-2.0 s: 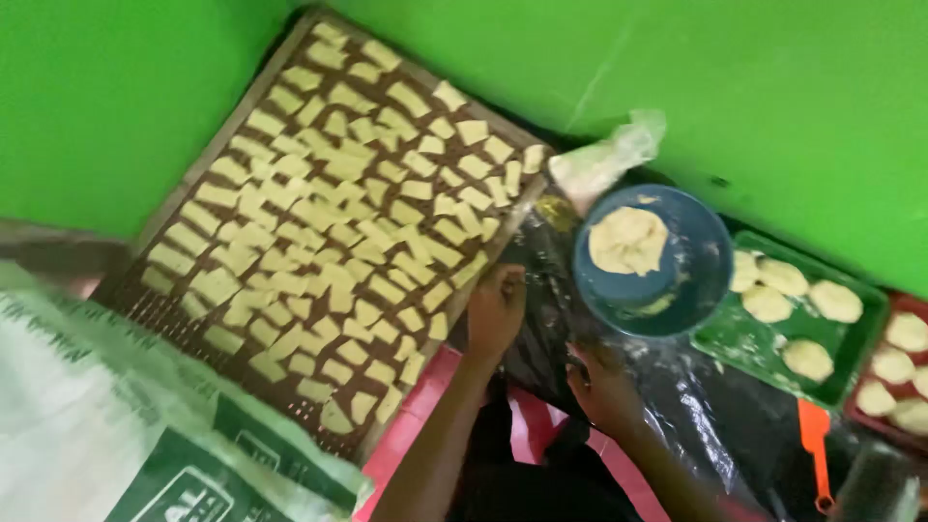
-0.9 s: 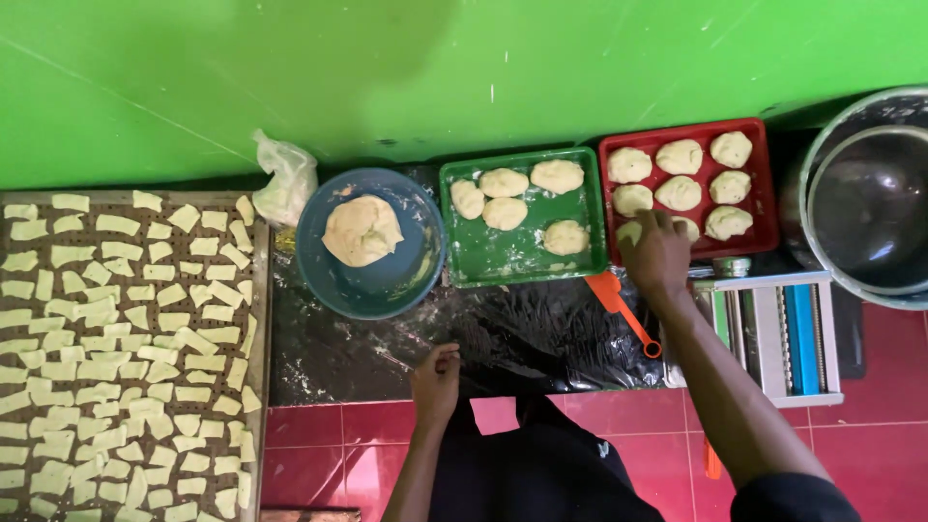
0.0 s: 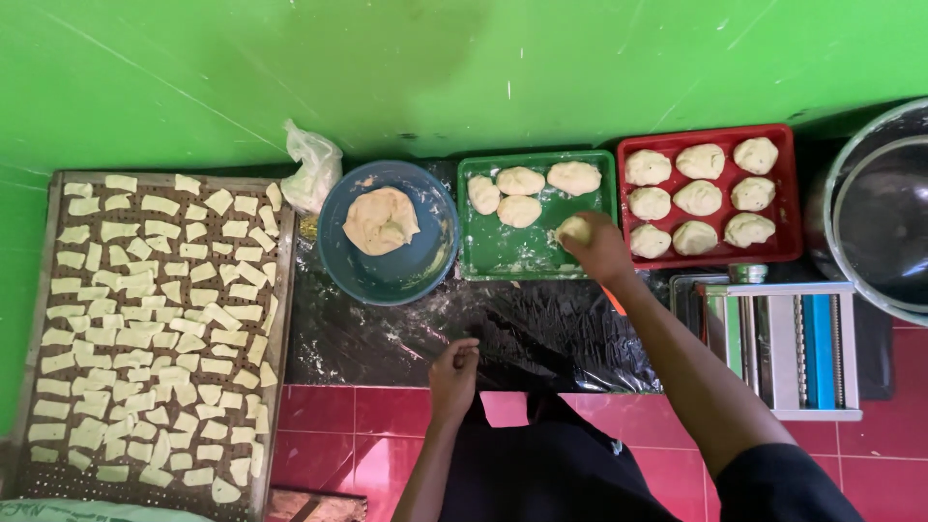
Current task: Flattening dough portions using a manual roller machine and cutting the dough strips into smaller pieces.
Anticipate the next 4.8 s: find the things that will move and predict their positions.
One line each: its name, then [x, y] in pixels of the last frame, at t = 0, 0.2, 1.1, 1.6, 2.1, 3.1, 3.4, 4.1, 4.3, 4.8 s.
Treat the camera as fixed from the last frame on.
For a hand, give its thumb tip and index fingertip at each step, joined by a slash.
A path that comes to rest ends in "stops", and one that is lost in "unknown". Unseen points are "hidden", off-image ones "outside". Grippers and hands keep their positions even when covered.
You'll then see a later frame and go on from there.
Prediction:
pale dough ball: [573, 232] [573, 238] [559, 320] [548, 351] [544, 345] [527, 371] [525, 373] [490, 380] [479, 382] [448, 376]
left hand: [474, 350]/[475, 342] [494, 340]/[495, 331] [548, 296]/[550, 286] [528, 308]/[535, 290] [533, 328]/[542, 306] [528, 320]/[537, 305] [527, 346]/[534, 311] [512, 317]/[518, 289] [476, 308]/[477, 277] [439, 303]/[437, 269]
right hand: [561, 242]/[574, 218] [562, 232]/[571, 222] [574, 310]/[567, 283] [556, 356]/[556, 306] [542, 320]/[560, 318] [542, 344]/[539, 328] [543, 334]/[539, 306] [525, 318]/[523, 275] [501, 367]/[486, 316] [474, 361]/[461, 313]

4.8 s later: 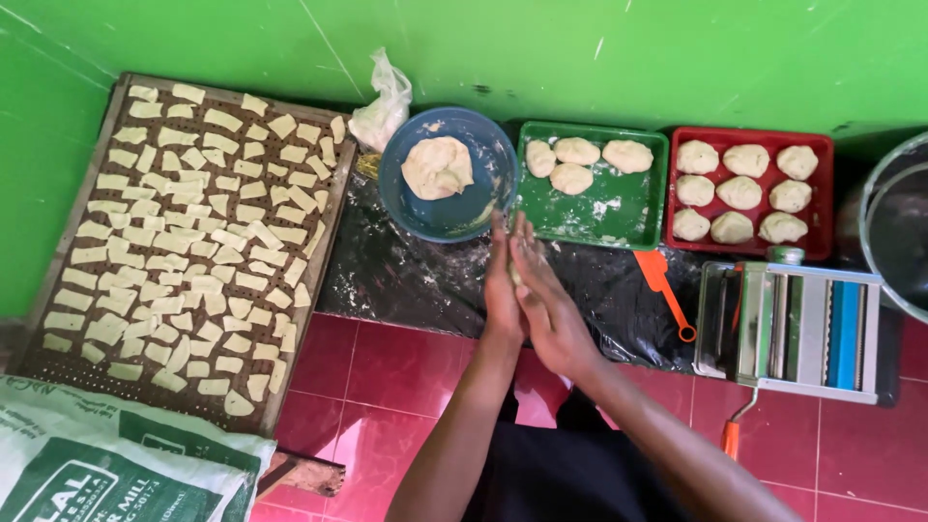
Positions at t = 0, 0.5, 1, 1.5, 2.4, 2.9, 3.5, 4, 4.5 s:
pale dough ball: [516, 274] [512, 274] [508, 278] [509, 272] [557, 271] [562, 270] [538, 269] [523, 282] [543, 273]
left hand: [490, 236]/[490, 210] [486, 236]/[491, 205] [485, 238]/[506, 209] [482, 250]/[490, 202] [531, 253]/[551, 253] [543, 262]/[555, 258] [544, 270]/[547, 252] [504, 256]/[533, 253] [532, 265]/[540, 248]
right hand: [526, 284]/[519, 240] [523, 277]/[517, 235] [521, 275]/[518, 225] [597, 228]/[600, 189] [553, 270]/[568, 248] [567, 271]/[565, 245] [549, 300]/[548, 259] [524, 323]/[519, 277] [559, 284]/[557, 253]

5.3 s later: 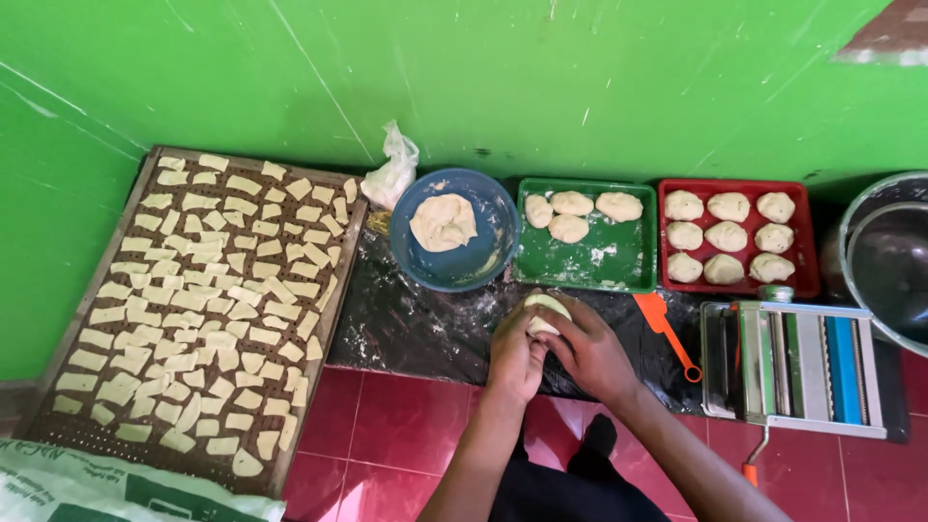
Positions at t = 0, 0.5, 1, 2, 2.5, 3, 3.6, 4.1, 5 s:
pale dough ball: [547, 313] [542, 309] [537, 308] [537, 306] [541, 301] [537, 309] [546, 308] [551, 313] [603, 323]
left hand: [529, 308]/[538, 299] [523, 309]/[533, 289] [533, 306]/[532, 293] [514, 297]/[527, 283] [534, 301]/[536, 293] [520, 296]/[536, 305] [521, 294]/[535, 301] [532, 305]/[542, 309] [601, 319]/[601, 313]
right hand: [545, 337]/[541, 306] [548, 333]/[541, 312] [545, 316]/[549, 290] [549, 293]/[543, 303] [557, 298]/[552, 276] [550, 323]/[542, 305] [554, 336]/[544, 311] [558, 331]/[556, 306] [647, 330]/[648, 316]

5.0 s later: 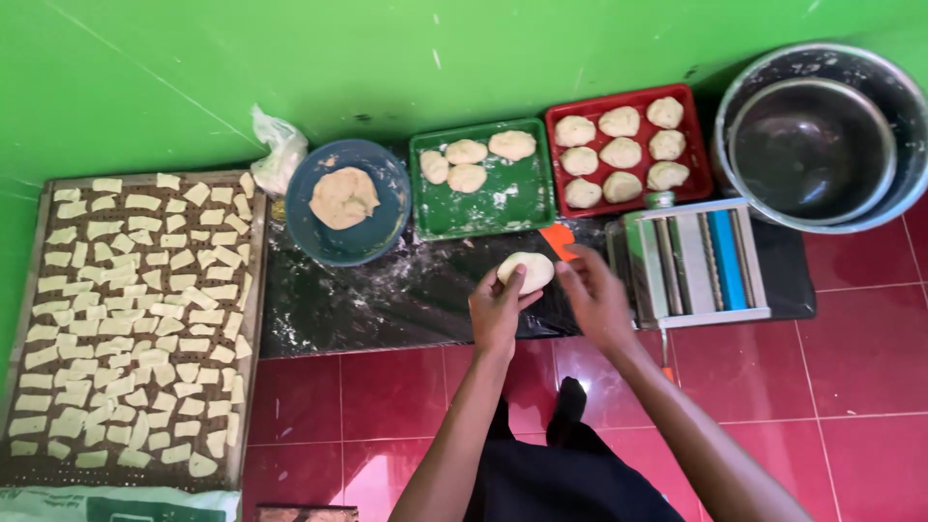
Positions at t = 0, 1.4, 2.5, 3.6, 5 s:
pale dough ball: [525, 271] [668, 255] [674, 255] [668, 269] [673, 263]
roller crank with orange handle: [668, 374] [645, 369] [724, 397] [627, 375] [716, 375]
left hand: [520, 268]/[523, 262] [676, 266]/[652, 242] [678, 275]/[666, 230] [666, 308]/[656, 252] [670, 295]/[659, 243]
right hand: [561, 268]/[562, 253] [627, 366]/[640, 367] [692, 398]/[694, 396] [613, 377]/[623, 371] [692, 372]/[707, 370]

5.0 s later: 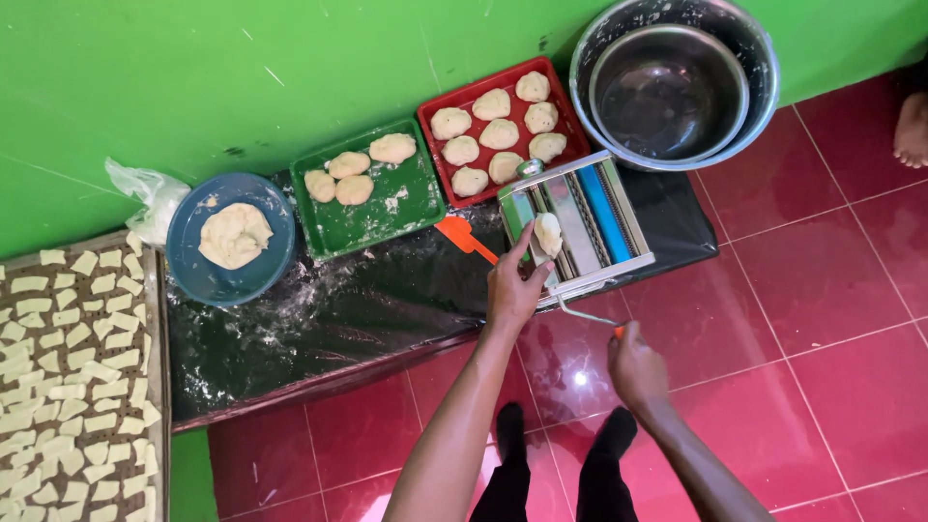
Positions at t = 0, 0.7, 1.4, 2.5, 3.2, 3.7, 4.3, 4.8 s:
roller crank with orange handle: [621, 332] [523, 364] [614, 349] [530, 355] [583, 355] [628, 322] [563, 336] [511, 364]
left hand: [553, 265]/[529, 218] [553, 263]/[530, 215] [554, 263]/[503, 212] stops
right hand: [612, 336]/[626, 330] [519, 367]/[527, 361] [608, 357]/[616, 349] [530, 365]/[538, 350] [576, 361]/[587, 353] [620, 330]/[636, 326] [557, 340]/[569, 332] [503, 367]/[513, 365]

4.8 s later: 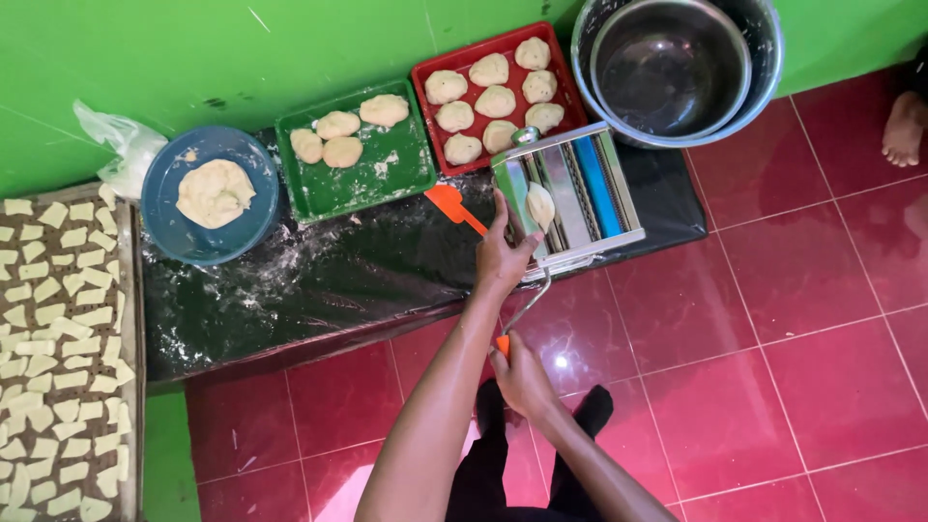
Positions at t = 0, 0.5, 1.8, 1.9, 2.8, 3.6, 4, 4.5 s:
roller crank with orange handle: [502, 345] [594, 329] [509, 344] [511, 346] [613, 307] [510, 344] [570, 335] [628, 303]
right hand: [494, 348]/[505, 345] [581, 339]/[587, 327] [503, 347]/[511, 341] [503, 349]/[512, 349] [607, 307]/[623, 306] [502, 350]/[512, 346] [561, 339]/[567, 331] [618, 309]/[634, 301]

